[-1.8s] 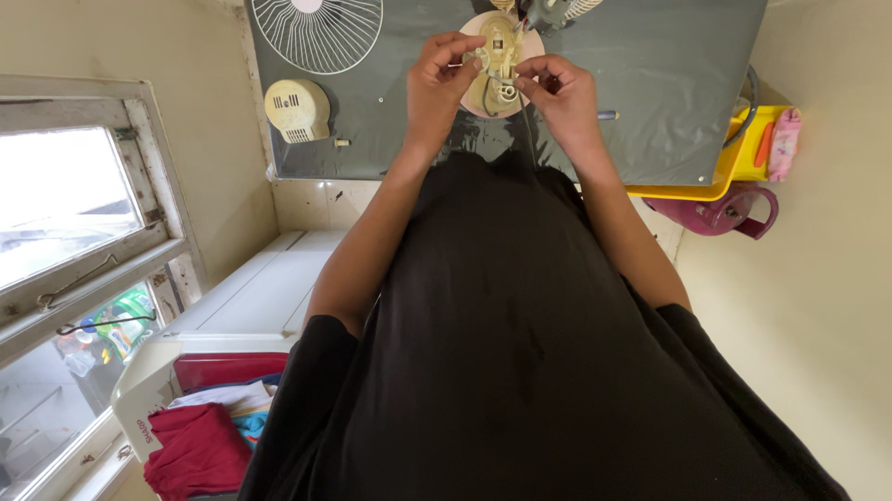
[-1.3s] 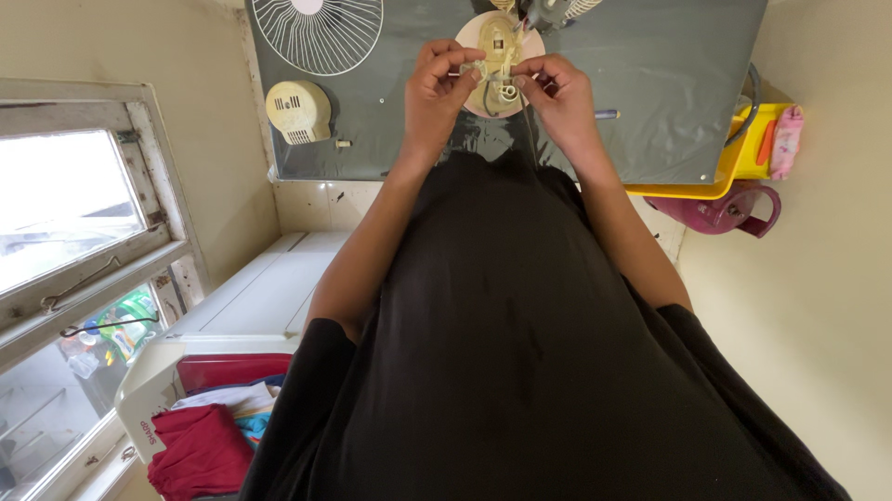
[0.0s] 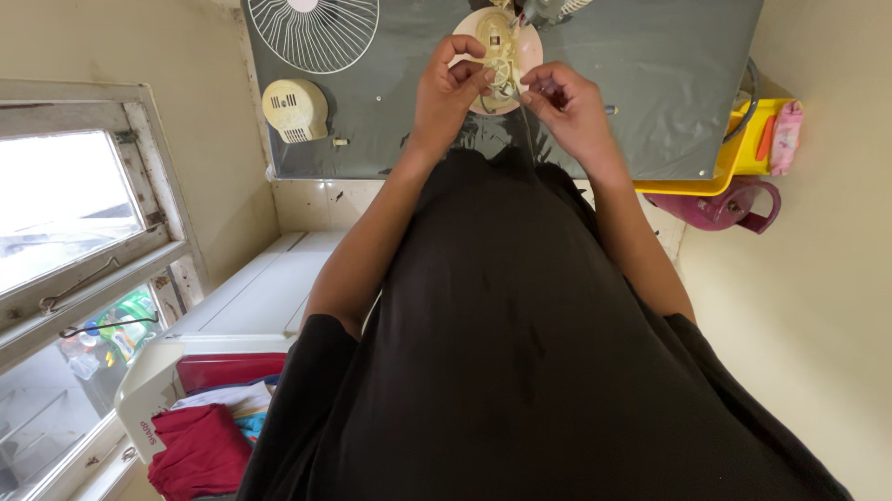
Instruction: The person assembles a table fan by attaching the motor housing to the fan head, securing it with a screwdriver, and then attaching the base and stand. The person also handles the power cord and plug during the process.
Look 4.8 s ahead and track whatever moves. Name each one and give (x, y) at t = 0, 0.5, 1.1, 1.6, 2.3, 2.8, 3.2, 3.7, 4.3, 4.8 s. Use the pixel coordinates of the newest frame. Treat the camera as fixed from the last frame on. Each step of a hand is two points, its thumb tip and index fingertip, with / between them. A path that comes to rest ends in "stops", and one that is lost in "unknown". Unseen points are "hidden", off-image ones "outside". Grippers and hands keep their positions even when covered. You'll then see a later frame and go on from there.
small cream plastic gear with shaft: (498, 70) (507, 70) (509, 63) (524, 70) (524, 101) (528, 92) (529, 72) (527, 63) stops
left hand: (491, 72)/(481, 52) (497, 60)/(498, 47) (498, 65)/(505, 50) (495, 51)/(497, 27) (489, 76)/(495, 71) (495, 84)/(495, 81) (496, 86)/(495, 82) (494, 86)/(492, 83) (495, 90)/(491, 83) (492, 80)/(495, 76)
right hand: (522, 94)/(527, 82) (514, 84)/(517, 69) (526, 78)/(530, 39) (528, 83)/(531, 56) (528, 108)/(528, 99) (530, 99)/(529, 88) (540, 78)/(534, 51) (533, 71)/(530, 44) (524, 79)/(540, 64) (525, 78)/(539, 67)

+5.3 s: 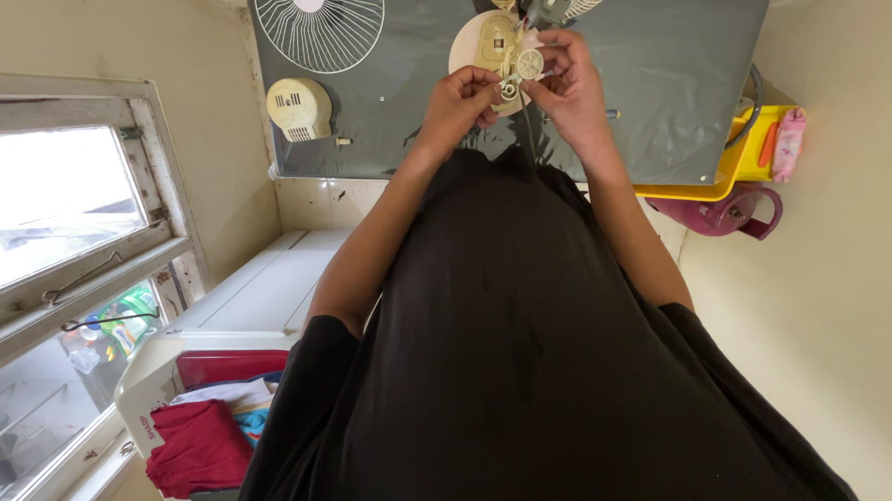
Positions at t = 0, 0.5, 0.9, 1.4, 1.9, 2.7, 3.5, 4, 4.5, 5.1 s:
right hand: (525, 86)/(541, 39) (529, 83)/(535, 42) (525, 75)/(531, 40) (525, 75)/(532, 42) (526, 75)/(533, 42) (523, 77)/(534, 39) (526, 76)/(531, 42) (524, 78)/(536, 39) (526, 78)/(539, 37) (535, 73)/(545, 62)

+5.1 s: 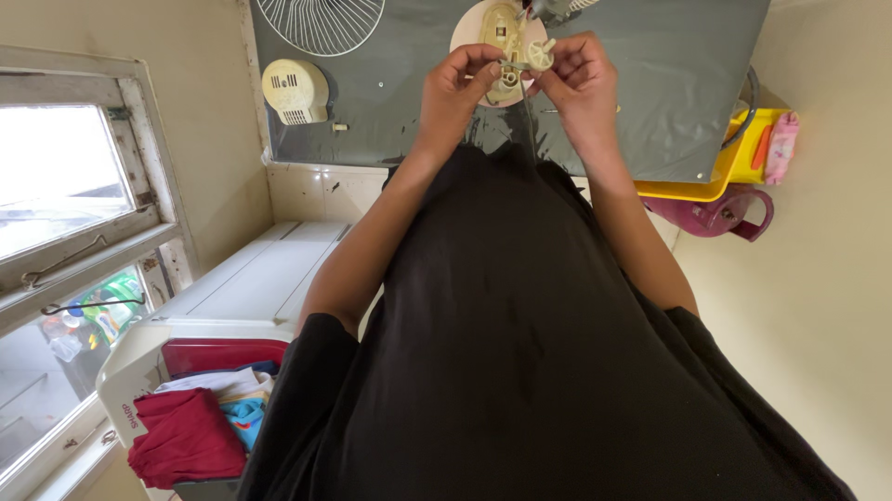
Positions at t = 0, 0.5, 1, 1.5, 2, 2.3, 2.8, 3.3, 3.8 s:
small cream plastic gear with shaft: (538, 56) (546, 67) (553, 77) stops
screwdriver with blue handle: (611, 104) (611, 104) (574, 109) (573, 115) (567, 115) (545, 119) (493, 131) (426, 113) (385, 92)
left hand: (496, 69)/(499, 57) (485, 73)/(490, 64) (477, 99)/(478, 89) (466, 128)/(479, 119) (473, 130)/(480, 122) (494, 133)/(495, 113) (477, 130)/(474, 124) (390, 110)/(388, 103) (349, 95)/(343, 74)
right hand: (538, 63)/(549, 52) (528, 107)/(529, 101) (568, 115)/(566, 103) (569, 122)/(568, 109) (566, 117)/(566, 111) (546, 121)/(547, 112) (490, 132)/(490, 123) (442, 119)/(441, 102) (405, 98)/(406, 87)

